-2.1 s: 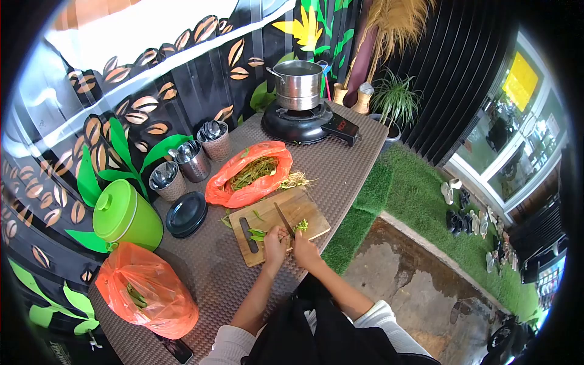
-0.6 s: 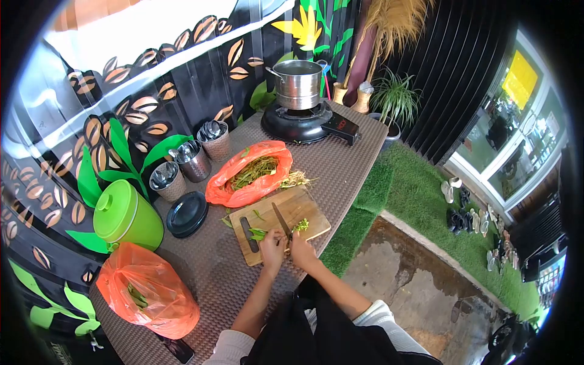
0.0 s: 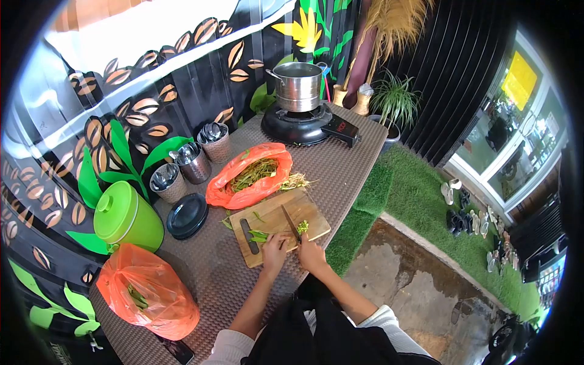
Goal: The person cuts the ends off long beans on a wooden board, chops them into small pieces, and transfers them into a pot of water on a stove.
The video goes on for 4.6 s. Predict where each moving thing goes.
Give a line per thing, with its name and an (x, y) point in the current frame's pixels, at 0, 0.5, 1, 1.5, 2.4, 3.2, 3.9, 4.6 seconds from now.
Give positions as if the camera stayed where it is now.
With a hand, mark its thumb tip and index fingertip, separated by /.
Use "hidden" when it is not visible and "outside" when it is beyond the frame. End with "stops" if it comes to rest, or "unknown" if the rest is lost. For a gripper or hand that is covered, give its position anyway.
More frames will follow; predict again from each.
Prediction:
bunch of long bean pieces: (259, 236) (259, 236) (259, 236) (259, 236) (260, 236) (275, 230) (281, 239) (283, 237)
left hand: (287, 238)/(286, 234) (289, 233)/(286, 230) (288, 234)/(286, 230) (288, 234)/(288, 232) (269, 239)/(267, 236) (280, 227)/(280, 224) (284, 233)/(283, 231) (290, 237)/(290, 233)

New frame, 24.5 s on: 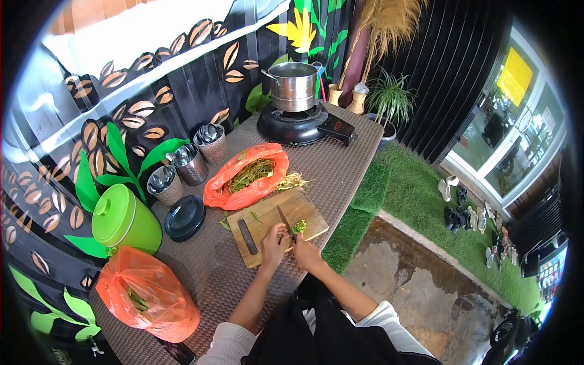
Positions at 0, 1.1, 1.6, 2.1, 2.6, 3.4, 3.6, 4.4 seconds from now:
bunch of long bean pieces: (280, 239) (277, 240) (277, 240) (278, 241) (276, 242) (273, 242) (260, 228) (269, 235)
left hand: (286, 234)/(282, 224) (285, 233)/(281, 228) (282, 234)/(280, 230) (281, 236)/(279, 230) (281, 235)/(278, 228) (276, 234)/(274, 228) (260, 223)/(263, 217) (278, 230)/(273, 232)

